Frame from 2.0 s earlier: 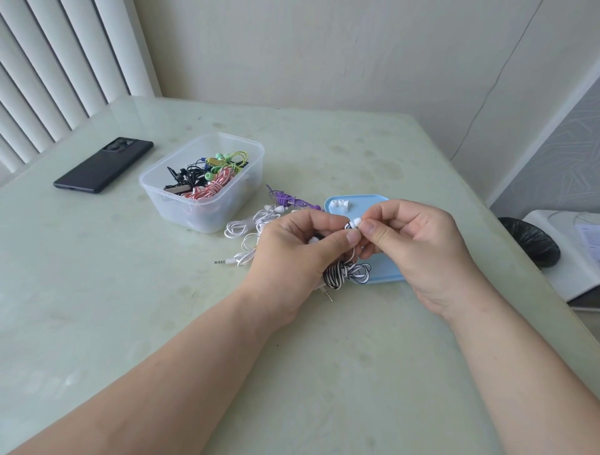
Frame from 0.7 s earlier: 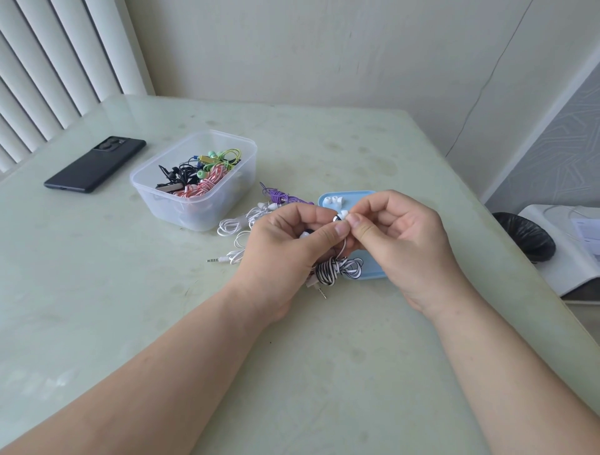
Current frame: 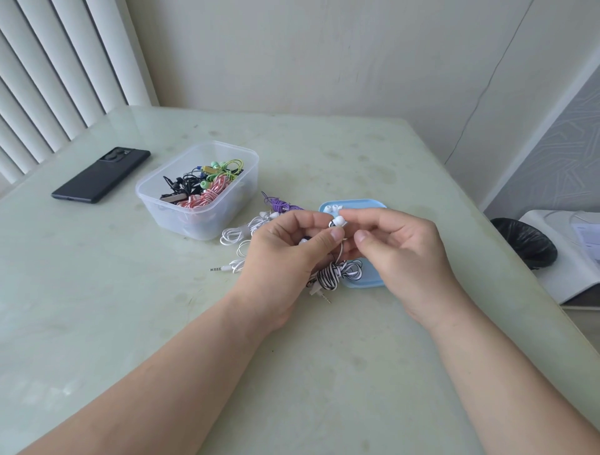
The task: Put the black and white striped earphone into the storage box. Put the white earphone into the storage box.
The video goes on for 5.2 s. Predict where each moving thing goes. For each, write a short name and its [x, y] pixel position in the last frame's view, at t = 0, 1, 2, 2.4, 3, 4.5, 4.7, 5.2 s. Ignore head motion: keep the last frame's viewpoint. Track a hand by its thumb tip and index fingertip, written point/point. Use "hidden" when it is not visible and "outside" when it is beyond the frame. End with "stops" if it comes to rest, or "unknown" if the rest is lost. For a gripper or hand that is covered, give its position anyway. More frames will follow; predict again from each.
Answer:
black and white striped earphone: [337, 271] [338, 229] [188, 179] stops
white earphone with brown tie: [237, 264] [237, 264] [237, 264] [238, 259] [239, 251] [332, 276] [323, 299] [306, 305]
left hand: [336, 235]/[332, 224] [331, 215]/[322, 206] [167, 180]/[155, 185] [265, 232]/[264, 219] [244, 229]/[241, 241] [322, 237]/[324, 236] [315, 238]/[325, 236] [305, 248]/[313, 226]
right hand: [360, 235]/[342, 214] [336, 216]/[336, 217] [276, 171]/[278, 168] [308, 216]/[308, 233] [295, 264]/[307, 273] [343, 220]/[335, 224] [331, 235]/[318, 232] [331, 249]/[320, 224]

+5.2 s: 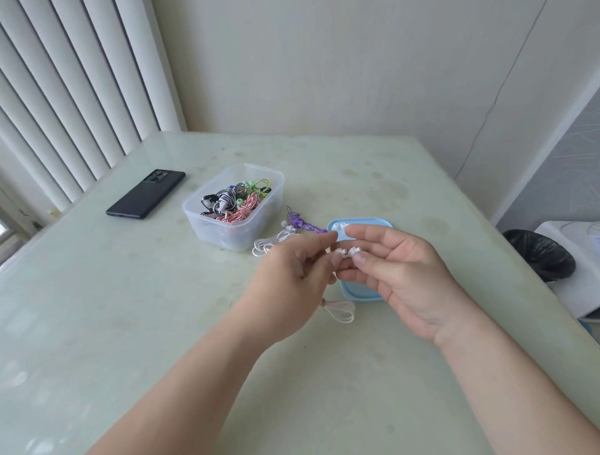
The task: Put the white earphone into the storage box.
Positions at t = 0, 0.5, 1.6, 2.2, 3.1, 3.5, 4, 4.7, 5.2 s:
white earphone with brown tie: [334, 306] [332, 307] [327, 302] [349, 339] [331, 306] stops
small white ear tip: hidden hidden [386, 235] [386, 235] [354, 235] [339, 235] [340, 241] [343, 251] hidden
left hand: [332, 255]/[338, 237] [327, 248]/[336, 256] [329, 243]/[335, 241] [347, 277]/[351, 282] [327, 249]/[334, 246] [324, 244]/[329, 241] [327, 247]/[330, 243] [332, 255]/[338, 253] [325, 250]/[328, 242]
right hand: [355, 256]/[344, 235] [351, 256]/[343, 247] [349, 261]/[343, 257] [412, 236]/[405, 227] [361, 240]/[358, 243] [346, 240]/[339, 232] [348, 245]/[339, 238] [348, 255]/[340, 250] [353, 235]/[349, 235]

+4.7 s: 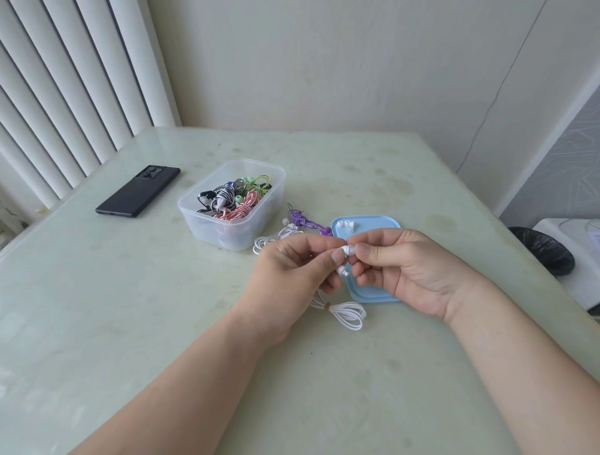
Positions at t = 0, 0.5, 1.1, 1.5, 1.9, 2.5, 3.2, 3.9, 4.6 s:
white earphone with brown tie: [337, 310] [339, 307] [338, 304] [339, 304] [337, 307] [337, 308] [337, 307] [341, 302] [348, 240]
small white ear tip: hidden hidden [347, 227] [346, 230] [352, 243] [347, 244] [340, 244] [340, 232] hidden
left hand: [339, 255]/[345, 253] [331, 249]/[333, 241] [326, 247]/[325, 234] [326, 247]/[323, 232] [335, 252]/[330, 234] [334, 252]/[328, 235] [333, 249]/[326, 237] [327, 241]/[319, 229] [325, 248]/[327, 236]
right hand: [357, 255]/[348, 250] [360, 233]/[356, 234] [348, 226]/[358, 231] [347, 234]/[348, 239] [359, 245]/[359, 240] [356, 251]/[348, 245] [349, 254]/[343, 243] [345, 243]/[343, 233] [347, 240]/[345, 247]

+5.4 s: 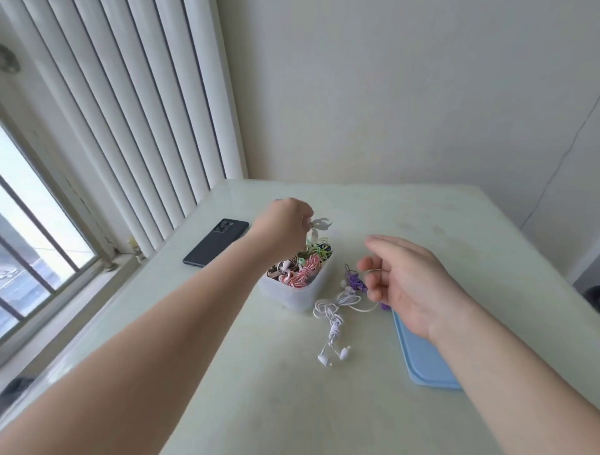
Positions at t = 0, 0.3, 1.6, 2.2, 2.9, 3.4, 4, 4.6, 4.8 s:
white earphone with brown tie: [317, 227] [318, 236] [314, 244] stops
tightly wound white earphone: [334, 330] [334, 330] [342, 334] [353, 341] [399, 346] [391, 344] [397, 358] stops
small white ear tip: hidden hidden [455, 323] [455, 323] [455, 323] [451, 316] [421, 320] stops
left hand: [299, 221]/[301, 233] [299, 231]/[307, 229] [339, 339]/[344, 334] [360, 320]/[381, 301] [402, 309]/[408, 303] [382, 307]/[389, 298] [400, 318]/[405, 317] [405, 319]/[406, 319] [404, 318]/[407, 323]
right hand: [364, 241]/[361, 243] [369, 238]/[368, 236] [400, 332]/[394, 340] [396, 340]/[393, 318] [467, 315]/[455, 316] [453, 313]/[453, 310] [424, 322]/[413, 311] [424, 324]/[415, 316] [424, 326]/[417, 319]

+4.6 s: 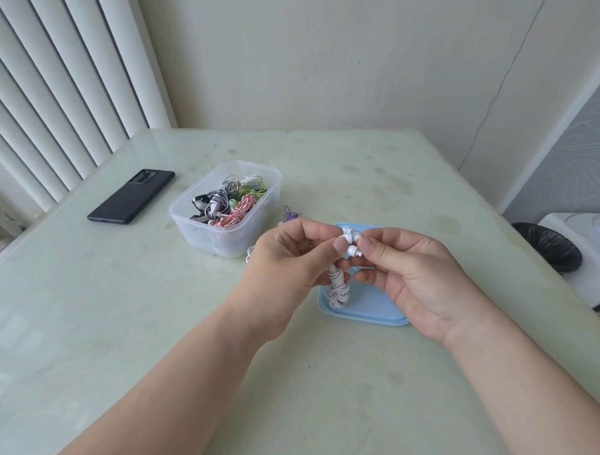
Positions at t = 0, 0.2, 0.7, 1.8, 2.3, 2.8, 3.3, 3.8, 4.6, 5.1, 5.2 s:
tightly wound white earphone: [337, 282] [337, 284] [338, 284] [337, 281] [341, 283] [341, 283] [343, 286] [337, 286] [339, 295] [344, 285] [344, 283]
small white ear tip: [395, 246] [395, 246] [395, 246] [395, 246] [370, 240] [358, 247] [360, 249] [358, 255] [362, 263] [357, 246] [354, 246]
left hand: [343, 244]/[343, 244] [342, 245]/[345, 247] [344, 244]/[344, 247] [335, 251]/[336, 230] [336, 245]/[339, 236] [339, 247]/[338, 236] [340, 251]/[341, 238] [336, 254]/[335, 244] [344, 262]/[343, 248] [340, 249]/[338, 241] [338, 247]/[335, 239]
right hand: [362, 247]/[353, 242] [361, 248]/[355, 243] [362, 243]/[349, 247] [395, 245]/[383, 235] [373, 242]/[369, 230] [361, 255]/[358, 243] [367, 255]/[353, 243] [363, 261]/[354, 249] [366, 267]/[356, 259] [362, 252]/[357, 243] [356, 251]/[356, 244]

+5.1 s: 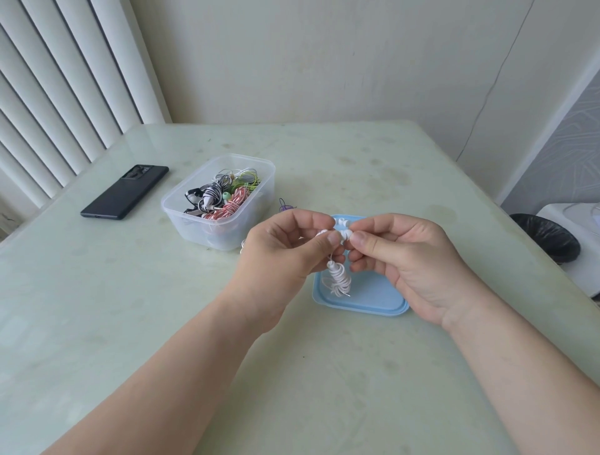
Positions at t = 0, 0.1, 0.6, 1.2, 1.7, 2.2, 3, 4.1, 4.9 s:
tightly wound white earphone: [337, 275] [338, 274] [333, 267] [321, 251] [330, 237] [261, 172] [255, 181] [238, 160] hidden
loosely looped white earphone: [249, 236] [249, 236] [249, 236] [249, 236] [249, 236] [249, 236] [249, 236] [256, 231] [274, 184]
left hand: [333, 239]/[331, 232] [331, 237]/[328, 230] [321, 230]/[321, 217] [307, 217]/[305, 208] [310, 226]/[328, 233] [256, 174]/[255, 168] [238, 169]/[254, 169] [256, 214]/[281, 199] [279, 180]/[281, 140]
right hand: [356, 241]/[351, 233] [350, 241]/[350, 234] [348, 238]/[344, 228] [317, 279]/[322, 261] [343, 238]/[342, 225] [310, 220]/[310, 197] [366, 186]/[350, 169] [354, 222]/[357, 230] [315, 214]/[311, 229]

